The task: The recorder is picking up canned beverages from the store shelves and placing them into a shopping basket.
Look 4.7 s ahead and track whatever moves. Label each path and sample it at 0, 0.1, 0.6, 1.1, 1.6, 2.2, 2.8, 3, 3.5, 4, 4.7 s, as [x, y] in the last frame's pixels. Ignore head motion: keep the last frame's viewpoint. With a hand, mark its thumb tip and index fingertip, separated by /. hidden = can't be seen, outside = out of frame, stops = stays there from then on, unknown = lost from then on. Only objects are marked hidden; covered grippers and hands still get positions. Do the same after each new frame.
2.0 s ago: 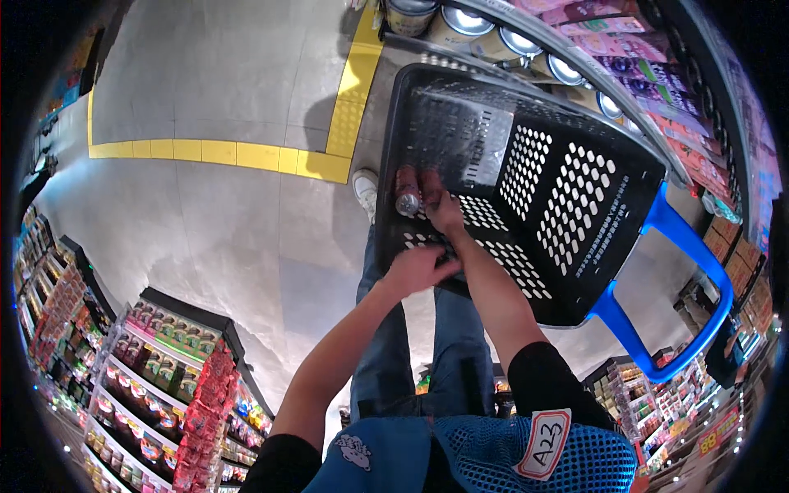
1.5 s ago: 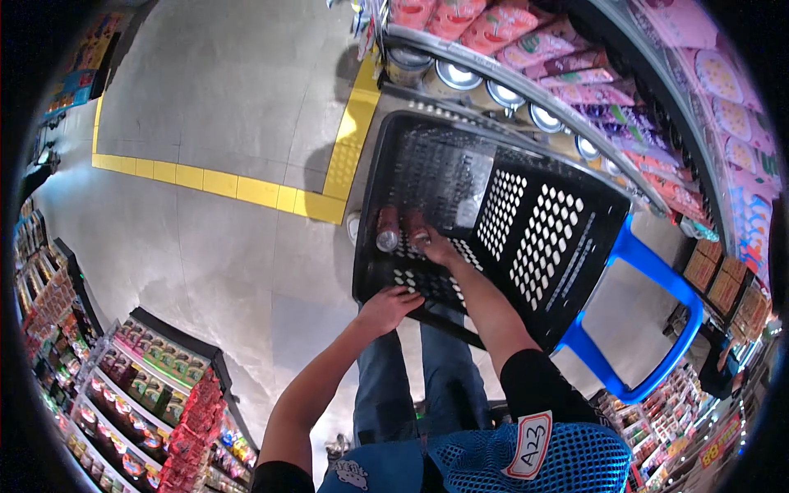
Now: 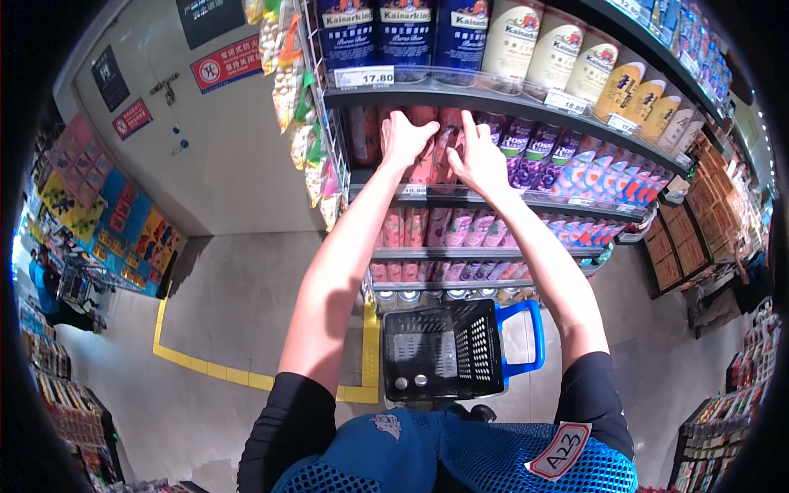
tall pink beverage can: [419, 148] [421, 150] [389, 143] [354, 233] [389, 361] [424, 362] [429, 375] stops
tall pink beverage can: [449, 148] [450, 151] [451, 144] [453, 153] [474, 183] [471, 346] [452, 367] [445, 373] stops
left hand: [440, 130]/[401, 116] [440, 125]/[412, 125] [407, 141]/[365, 121] [333, 234]/[307, 223] [376, 353]/[358, 348] [436, 364]/[418, 351] [441, 382]/[441, 375] [441, 385]/[441, 380] [437, 388]/[439, 379] [430, 398]/[423, 387] [426, 200]/[412, 176]
right hand: [452, 150]/[470, 113] [449, 145]/[466, 113] [447, 140]/[474, 115] [452, 148]/[478, 113] [487, 187]/[512, 144] [477, 356]/[482, 333] [460, 376]/[460, 363] [451, 383]/[453, 371] [444, 388]/[450, 376] [442, 384]/[446, 373] [454, 270]/[453, 258]

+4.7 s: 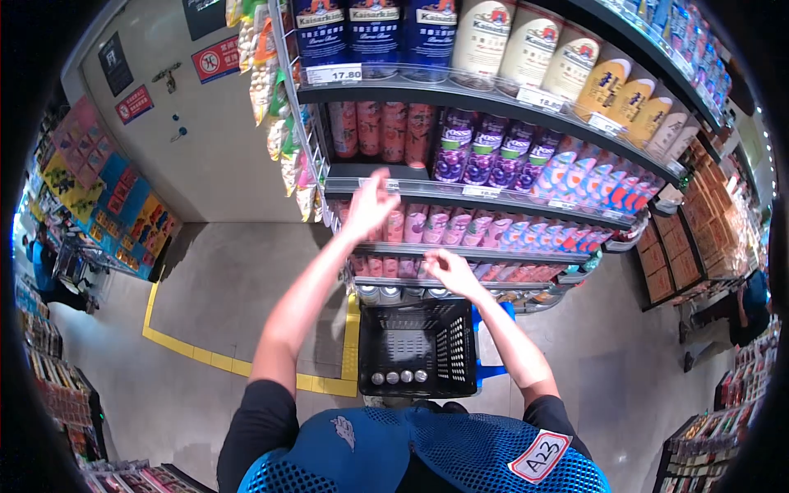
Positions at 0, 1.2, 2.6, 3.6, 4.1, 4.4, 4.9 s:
tall pink beverage can: hidden [336, 208] [330, 373] [380, 365] [386, 362] [380, 367] [378, 366]
tall pink beverage can: [419, 133] [413, 146] [435, 239] [436, 371] [430, 380] stops
left hand: [397, 198]/[386, 175] [341, 230]/[301, 206] [327, 382]/[307, 364] [382, 377]/[365, 364] [390, 370]/[389, 356] [381, 378]/[383, 366] [399, 393]/[397, 384]
right hand: [425, 269]/[426, 258] [407, 129]/[413, 129] [444, 255]/[473, 215] [439, 382]/[441, 366] [432, 393]/[439, 380] [431, 395]/[439, 381] [428, 387]/[436, 374]

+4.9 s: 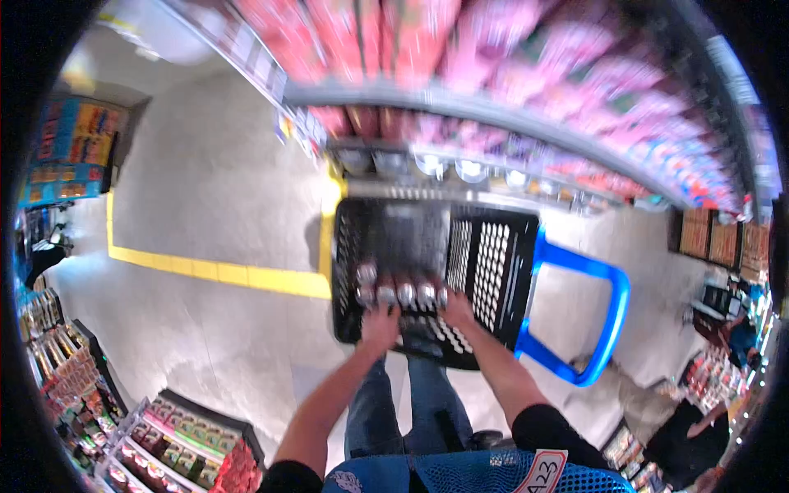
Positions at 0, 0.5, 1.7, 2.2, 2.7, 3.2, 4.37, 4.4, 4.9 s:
tall pink beverage can: hidden hidden hidden outside outside outside [395, 272] [396, 271] [388, 267]
tall pink beverage can: hidden hidden hidden hidden hidden hidden [437, 266] [436, 264] [412, 263]
right hand: [437, 309]/[449, 288] [445, 290]/[453, 272] unknown

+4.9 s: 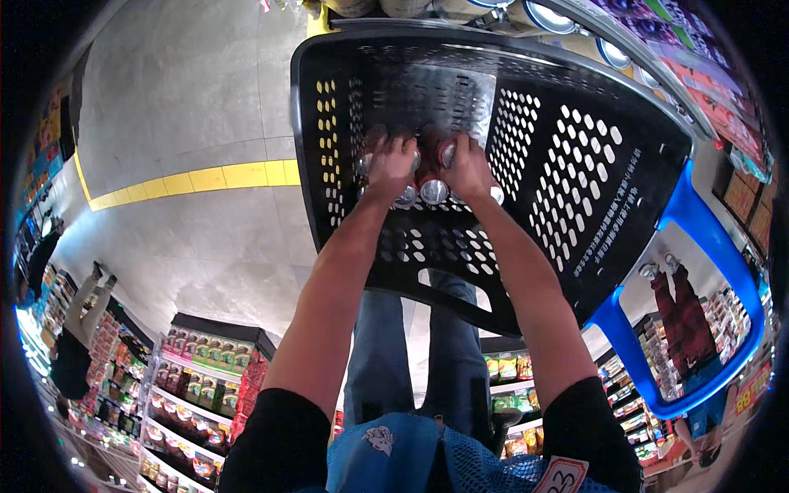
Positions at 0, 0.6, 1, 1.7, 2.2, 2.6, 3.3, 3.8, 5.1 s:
tall pink beverage can: [402, 148] [402, 167] stops
tall pink beverage can: [441, 147] [435, 167] stops
left hand: [409, 168]/[412, 139] [407, 203]/[400, 166] [446, 334]/[440, 285] unknown
right hand: [444, 167]/[458, 138] [424, 181]/[448, 148] [458, 232]/[474, 206] unknown

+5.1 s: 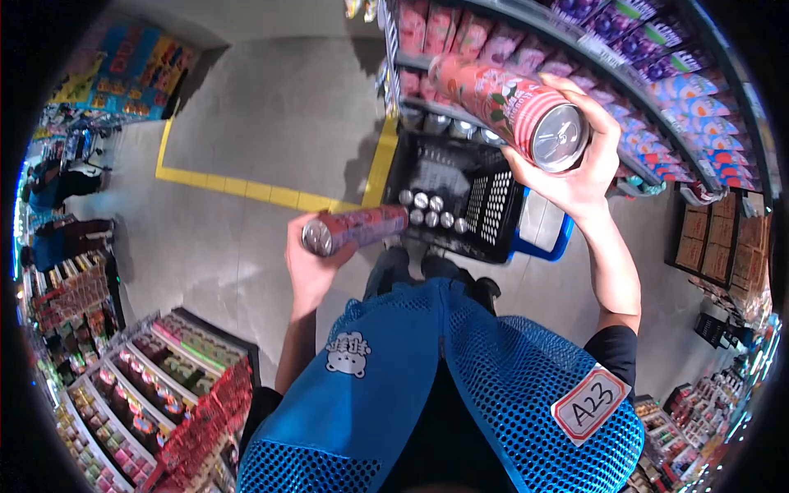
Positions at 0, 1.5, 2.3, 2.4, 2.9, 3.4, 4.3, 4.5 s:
tall pink beverage can: [355, 228] [450, 208] stops
tall pink beverage can: [508, 108] [463, 214] stops
left hand: [355, 242]/[322, 214] [453, 218]/[457, 204] [431, 253]/[427, 240] [437, 250]/[432, 237] [473, 55]/[469, 31] outside outside outside
right hand: [506, 140]/[562, 85] [461, 227]/[471, 216] [457, 224]/[461, 222] [454, 220]/[458, 215] [483, 93]/[485, 78] outside outside outside

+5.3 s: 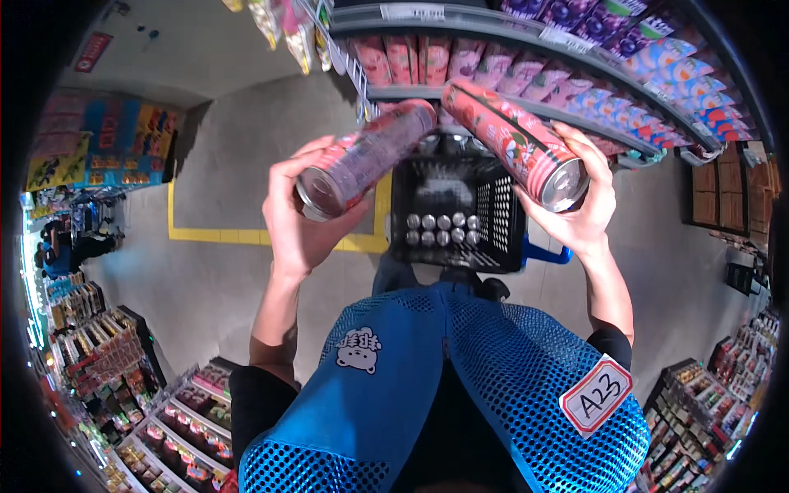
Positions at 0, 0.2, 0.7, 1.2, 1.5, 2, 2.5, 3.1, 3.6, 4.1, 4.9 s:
tall pink beverage can: [366, 158] [395, 189] [415, 203] stops
tall pink beverage can: [514, 142] [490, 182] [457, 201] [435, 207] [430, 208] stops
left hand: [366, 194]/[322, 150] [397, 216]/[377, 180] [420, 213]/[416, 196] [417, 218]/[419, 209] [416, 220]/[414, 213] [422, 227]/[415, 210] [427, 234]/[426, 236] outside outside outside outside
right hand: [519, 181]/[566, 134] [497, 209]/[511, 169] [462, 212]/[462, 203] [437, 217]/[437, 205] [436, 219]/[437, 208] [426, 225]/[434, 211] [430, 233]/[435, 224] outside outside outside outside

